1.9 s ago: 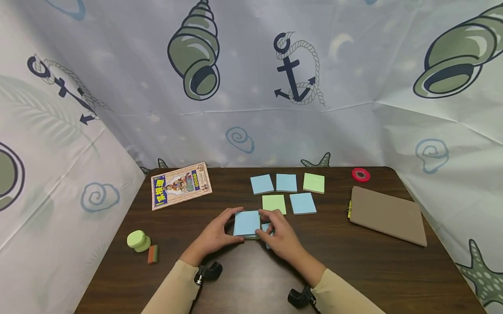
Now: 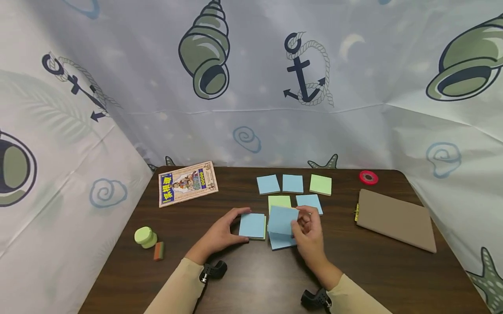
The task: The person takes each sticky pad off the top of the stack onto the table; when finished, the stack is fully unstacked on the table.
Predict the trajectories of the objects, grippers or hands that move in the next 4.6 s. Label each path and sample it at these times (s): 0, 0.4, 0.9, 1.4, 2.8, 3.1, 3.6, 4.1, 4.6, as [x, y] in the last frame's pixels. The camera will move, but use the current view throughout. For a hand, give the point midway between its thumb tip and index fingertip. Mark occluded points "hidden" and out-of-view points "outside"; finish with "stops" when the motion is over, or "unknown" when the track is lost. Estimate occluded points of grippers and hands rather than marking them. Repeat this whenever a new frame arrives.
blue sticky pad: [282, 221] [315, 226] [310, 228] stops
blue sticky pad: [252, 225] [252, 225] [252, 225] [252, 225] [252, 225] [252, 225] [252, 225] [260, 221] [274, 214]
right hand: [287, 215] [313, 214] [303, 216] [300, 221] [253, 219] [251, 222] [251, 224] [259, 219] [276, 208]

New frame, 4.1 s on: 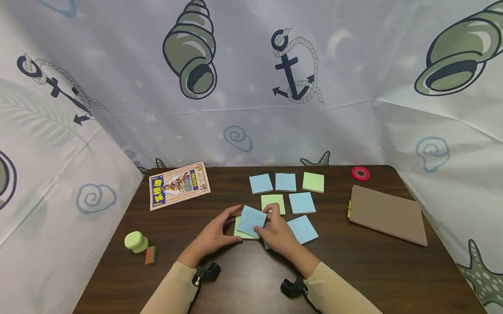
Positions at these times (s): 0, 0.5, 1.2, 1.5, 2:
blue sticky pad: [252, 222] [266, 213] [307, 215] [327, 217] [330, 218]
right hand: [252, 219] [268, 208] [302, 209] [322, 211] [322, 215]

